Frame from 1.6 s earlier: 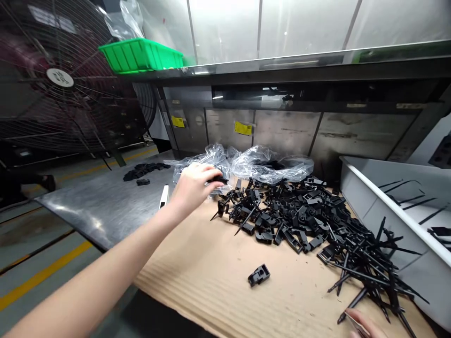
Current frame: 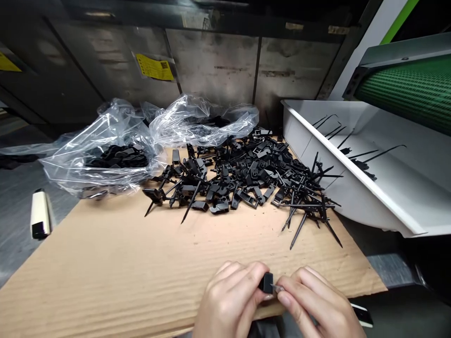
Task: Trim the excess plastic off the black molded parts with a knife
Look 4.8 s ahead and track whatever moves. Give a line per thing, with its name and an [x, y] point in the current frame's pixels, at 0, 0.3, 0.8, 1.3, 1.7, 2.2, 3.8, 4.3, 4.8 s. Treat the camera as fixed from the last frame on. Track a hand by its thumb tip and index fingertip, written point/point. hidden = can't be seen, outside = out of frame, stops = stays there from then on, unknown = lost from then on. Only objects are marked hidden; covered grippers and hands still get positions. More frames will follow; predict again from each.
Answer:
small metal knife blade: [279, 288] [292, 285] [275, 279] [284, 278] [276, 278] [291, 274] [268, 293] [281, 312] [277, 295]
black curved molded part: [266, 283] [268, 280] [266, 281] [266, 278] [266, 281] [266, 279] [257, 292] [260, 299] [267, 304]
left hand: [258, 289]/[274, 281] [265, 287]/[274, 274] [266, 288]/[273, 281] [265, 284]/[272, 276] [264, 284]/[273, 276] [265, 284]/[272, 280] [263, 297]/[272, 291] [255, 295]/[273, 298] [252, 294]/[273, 297]
right hand: [291, 286]/[280, 288] [300, 283]/[292, 292] [282, 280]/[277, 297] [289, 275]/[298, 306] [283, 279]/[281, 299] [279, 279]/[280, 289] [277, 303]/[265, 312] [278, 321]/outside [286, 306]/[277, 315]

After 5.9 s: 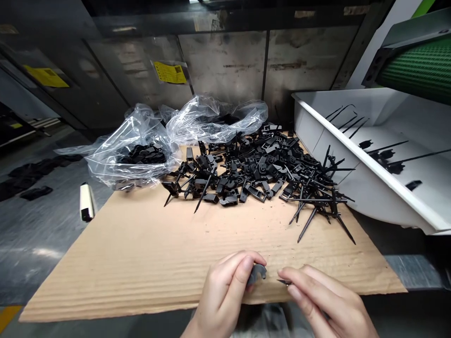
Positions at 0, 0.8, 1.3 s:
small metal knife blade: [285, 282] [271, 286] [277, 296]
right hand: [291, 291]/[275, 282] [280, 296]/[271, 303] [276, 296]/[262, 281]

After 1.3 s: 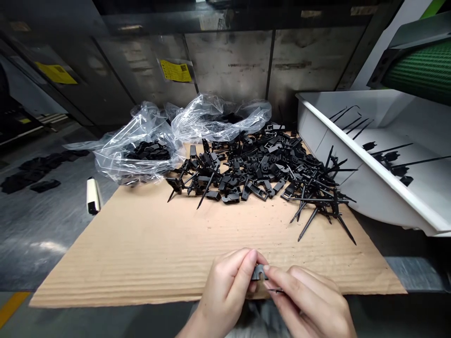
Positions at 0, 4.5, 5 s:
small metal knife blade: [277, 290] [404, 229] [399, 163]
black plastic sprue: hidden outside [396, 178]
right hand: [275, 291]/[263, 275] [393, 202]/[375, 178] [385, 166]/[381, 165]

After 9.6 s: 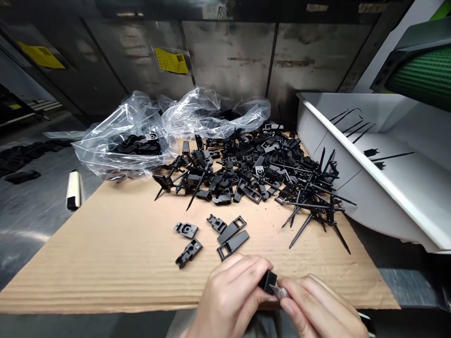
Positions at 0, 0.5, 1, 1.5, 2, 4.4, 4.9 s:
small metal knife blade: hidden hidden hidden [282, 283] [295, 284] hidden hidden
black curved molded part: [268, 281] [267, 281] [268, 285] [271, 284] [271, 287] [270, 291] [275, 294]
left hand: [273, 287]/[278, 275] [279, 295]/[276, 281] [282, 295]/[279, 275] [282, 292]/[278, 282] [292, 311]/[283, 297] [259, 292]/[278, 282] [262, 296]/[281, 285]

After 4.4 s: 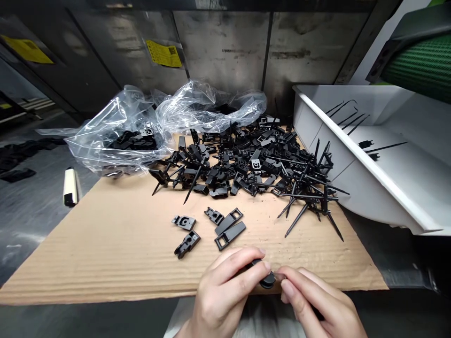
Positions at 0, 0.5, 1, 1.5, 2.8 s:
black curved molded part: [265, 276] [269, 279] [261, 268] [264, 274] [262, 273]
left hand: [254, 277]/[272, 267] [257, 281]/[275, 270] [259, 280]/[273, 270] [258, 271]/[272, 278] [258, 272]/[270, 271]

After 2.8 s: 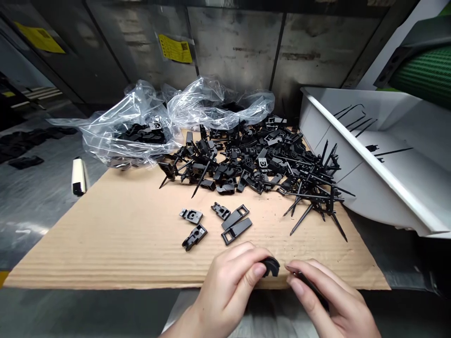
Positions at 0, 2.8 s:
left hand: [267, 265]/[277, 266] [275, 282]/[276, 257]

